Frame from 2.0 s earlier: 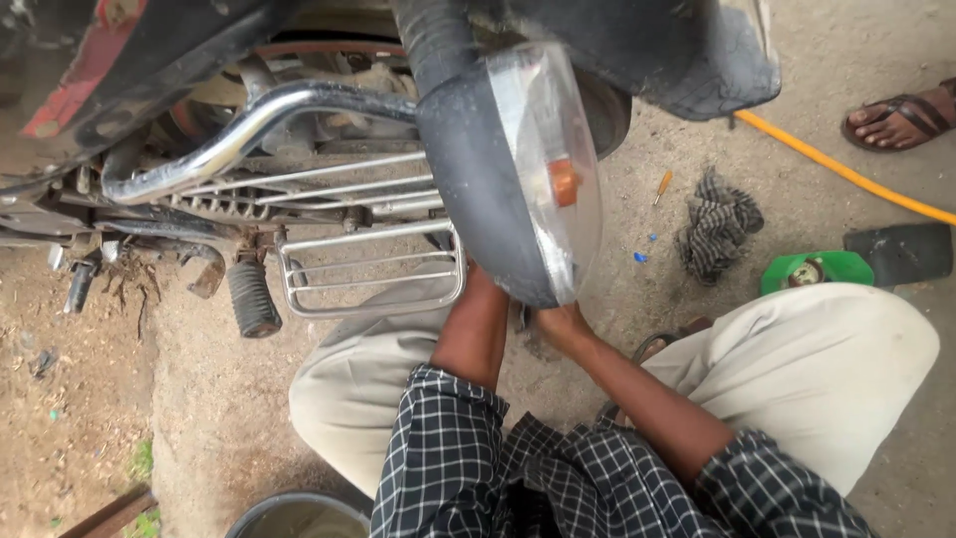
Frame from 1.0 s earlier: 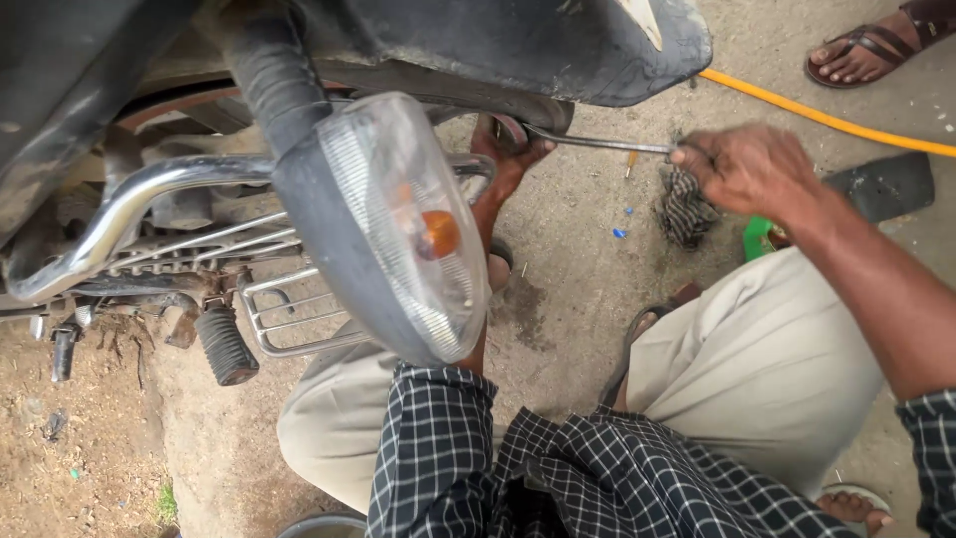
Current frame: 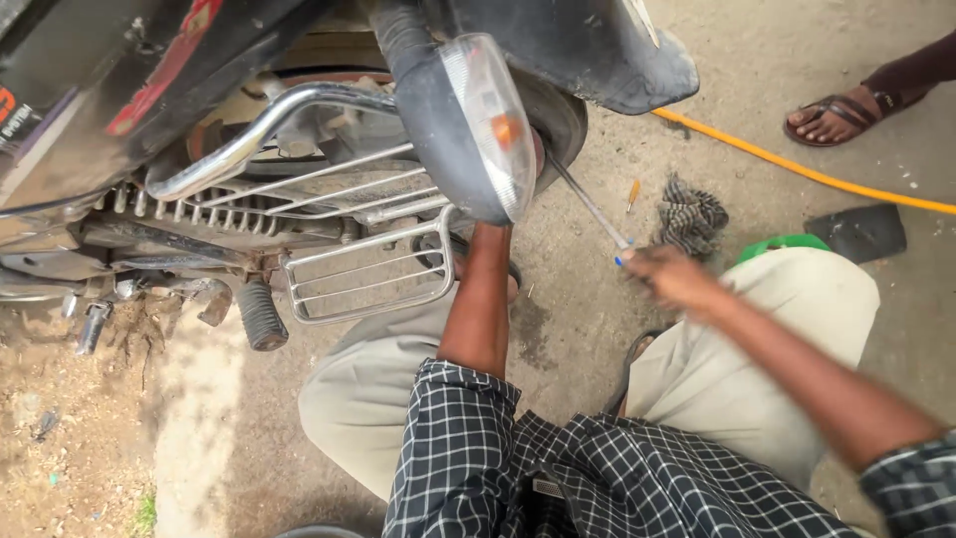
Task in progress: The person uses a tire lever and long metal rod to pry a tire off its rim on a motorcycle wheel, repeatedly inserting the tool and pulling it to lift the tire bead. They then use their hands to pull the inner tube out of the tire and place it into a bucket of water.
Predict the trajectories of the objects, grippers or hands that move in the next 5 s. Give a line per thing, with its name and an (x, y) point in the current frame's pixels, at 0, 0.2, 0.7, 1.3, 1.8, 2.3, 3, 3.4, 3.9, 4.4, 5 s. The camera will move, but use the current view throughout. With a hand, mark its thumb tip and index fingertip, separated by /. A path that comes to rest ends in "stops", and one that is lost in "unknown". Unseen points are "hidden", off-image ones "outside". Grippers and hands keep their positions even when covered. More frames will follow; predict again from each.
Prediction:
chrome tire lever: (612, 233) (564, 245) (531, 244) (649, 197) (631, 206) (632, 219) (544, 277) (524, 255) (515, 246) (614, 230) (647, 185)
motorcycle rear wheel with tire: (553, 127) (545, 113) (543, 128) (541, 140) (536, 156) (523, 146) (530, 155) (532, 135) (555, 158) (530, 135) (522, 158)
left hand: (512, 133)/(506, 128) (513, 125)/(505, 120) (498, 148)/(488, 141) (560, 177)/(537, 156) (517, 154)/(527, 160) (530, 176)/(513, 148) (513, 176)/(515, 167) (523, 152)/(524, 137) (500, 174)/(493, 160) (517, 158)/(502, 143) (519, 144)/(534, 138)
right hand: (624, 252)/(622, 274) (567, 269)/(561, 288) (527, 285)/(524, 282) (673, 210)/(682, 214) (646, 212)/(655, 218) (647, 239)/(654, 268) (546, 309)/(539, 328) (520, 285)/(509, 304) (493, 282)/(486, 273) (629, 247)/(632, 243) (661, 191)/(671, 198)

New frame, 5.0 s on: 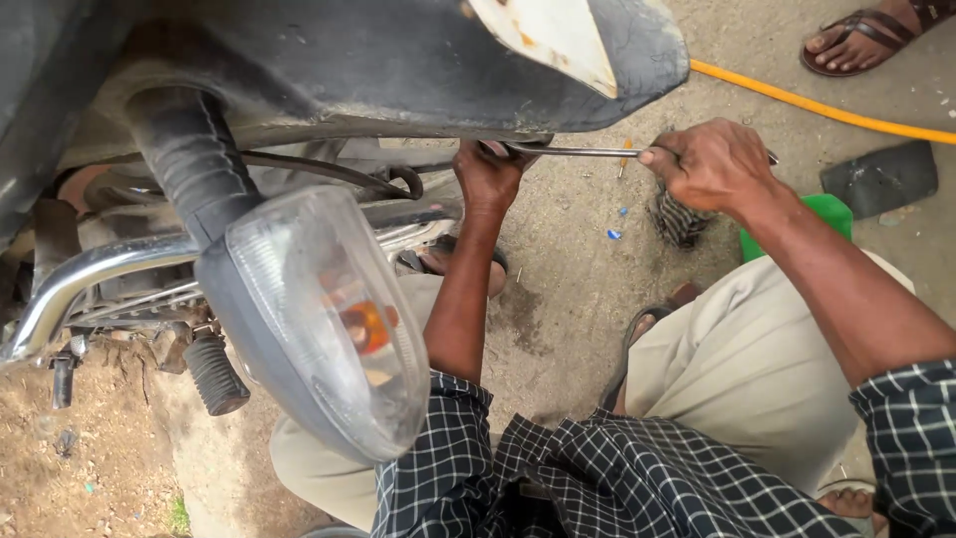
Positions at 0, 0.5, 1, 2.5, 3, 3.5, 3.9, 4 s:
chrome tire lever: (627, 152) (547, 241) (487, 245) (620, 201) (480, 226) (562, 214) (594, 186) (603, 167)
motorcycle rear wheel with tire: (478, 138) (484, 111) (486, 126) (530, 101) (479, 134) (498, 110) stops
left hand: (470, 123)/(487, 110) (483, 152)/(469, 112) (461, 162)/(463, 147) (450, 101)/(463, 84) (431, 166)/(446, 151) (412, 158)/(421, 137) (447, 145)/(460, 127) (448, 145)/(461, 127)
right hand: (643, 161)/(657, 161) (560, 258)/(558, 277) (475, 269)/(477, 276) (618, 209)/(623, 214) (478, 269)/(480, 258) (568, 235)/(576, 216) (612, 199)/(614, 186) (617, 172)/(630, 166)

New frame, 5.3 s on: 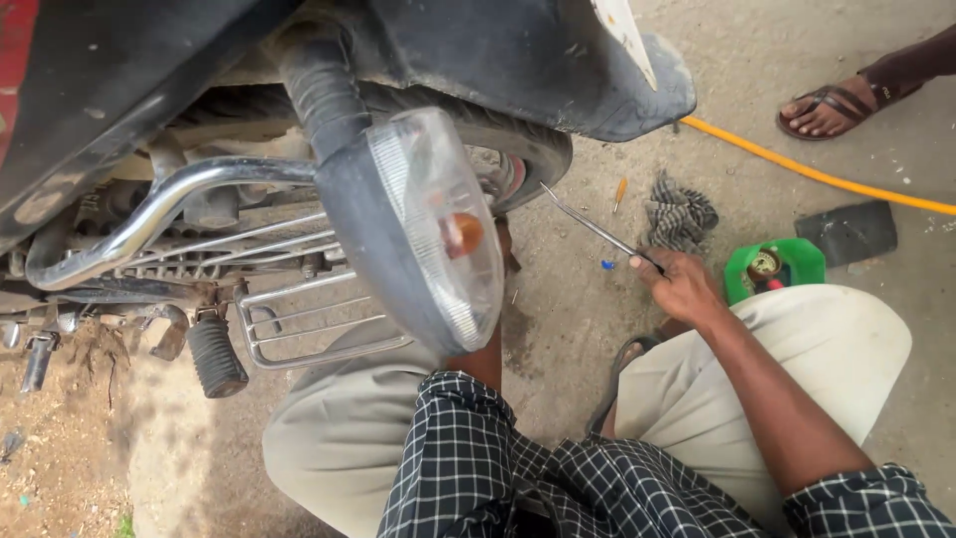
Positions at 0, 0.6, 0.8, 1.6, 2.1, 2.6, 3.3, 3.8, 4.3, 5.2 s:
chrome tire lever: (620, 245) (618, 222) (629, 210) (511, 234) (534, 234) (615, 241) (604, 206) (496, 239) (618, 227) (553, 246)
motorcycle rear wheel with tire: (523, 149) (512, 146) (520, 138) (524, 146) (528, 147) (538, 140) (505, 159) (516, 141) (517, 131) (488, 127)
left hand: (471, 206)/(467, 193) (522, 227)/(512, 219) (525, 173)/(513, 158) (484, 194)/(469, 173) (493, 172)/(474, 157) (520, 213)/(495, 187) (525, 164)/(522, 161) (470, 198)/(464, 188) (520, 218)/(492, 199) (522, 162)/(487, 143)
right hand: (630, 261)/(639, 252) (632, 234)/(646, 246) (638, 221)/(651, 226) (495, 268)/(497, 256) (523, 261)/(533, 262) (615, 260)/(622, 239) (617, 208)/(624, 213) (488, 261)/(481, 256) (626, 244)/(631, 236) (561, 267)/(555, 274)

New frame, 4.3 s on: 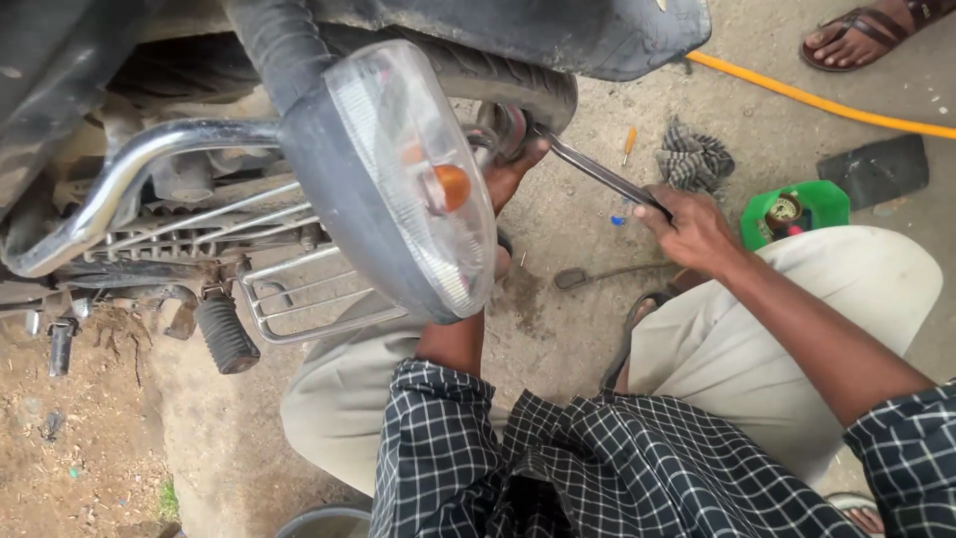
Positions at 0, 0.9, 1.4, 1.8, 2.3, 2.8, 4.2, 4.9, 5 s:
chrome tire lever: (627, 190) (558, 215) (591, 170) (620, 184) (602, 177) (493, 219) (609, 170) (500, 237) (489, 202)
motorcycle rear wheel with tire: (515, 93) (482, 91) (515, 88) (505, 99) (493, 103) (493, 111) (485, 119) (503, 116) (505, 93)
left hand: (523, 187)/(493, 168) (521, 127)/(483, 108) (524, 163)/(490, 139) (541, 147)/(483, 104) (530, 147)/(490, 118) (537, 164)/(497, 131) (490, 125)/(510, 126) (521, 140)/(474, 126) (510, 154)/(464, 139)
right hand: (636, 208)/(642, 198) (568, 237)/(562, 244) (602, 190)/(614, 178) (639, 193)/(647, 196) (607, 191)/(620, 194) (478, 239)/(474, 244) (614, 181)/(624, 193) (486, 250)/(475, 246) (477, 239)/(469, 235)

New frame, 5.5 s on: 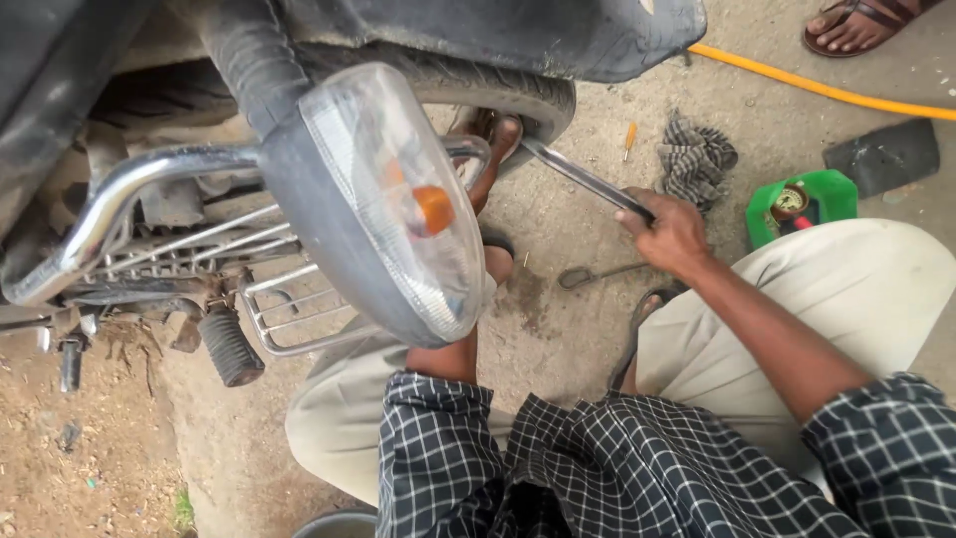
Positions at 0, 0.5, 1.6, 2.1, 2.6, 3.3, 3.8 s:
chrome tire lever: (609, 193) (628, 145) (597, 222) (633, 280) (622, 281) (738, 85) (747, 85)
dark metal rod with looped handle: (618, 269) (618, 269) (618, 269) (625, 274) (615, 270) (752, 93) (726, 100)
motorcycle rear wheel with tire: (500, 93) (493, 94) (486, 113) (487, 166) hidden hidden (513, 113)
left hand: (502, 156)/(449, 133) (556, 127)/(514, 107) (505, 145)/(484, 127) (513, 153)/(500, 144) (498, 193)/(492, 185) (490, 190)/(485, 186) (513, 141)/(501, 128)
right hand: (618, 210)/(626, 192) (637, 151)/(646, 155) (611, 241)/(626, 237) (647, 278)/(649, 269) (645, 271)/(639, 271) (687, 84)/(696, 72) (594, 80)/(563, 76)

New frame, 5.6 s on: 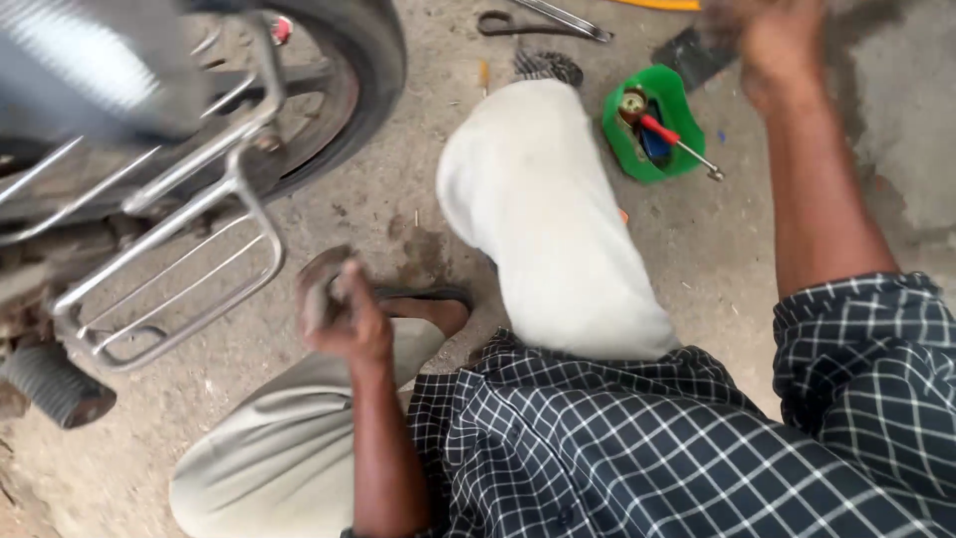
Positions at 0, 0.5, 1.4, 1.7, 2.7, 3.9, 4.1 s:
pressure gauge with red handle: (650, 123) (650, 123) (756, 177) (745, 195) (824, 151) stops
yellow glue tube: hidden hidden (662, 102) (662, 102) (665, 131) (692, 127) (691, 127)
small gray rubber piece: (318, 302) (291, 160) (227, 183) (221, 172) (220, 175) (246, 182) (242, 187)
left hand: (345, 260)/(346, 263) (323, 139)/(311, 167) (257, 146)/(257, 181) (257, 139)/(250, 174) (254, 137)/(247, 204) (273, 143)/(275, 194) (267, 148)/(267, 198)

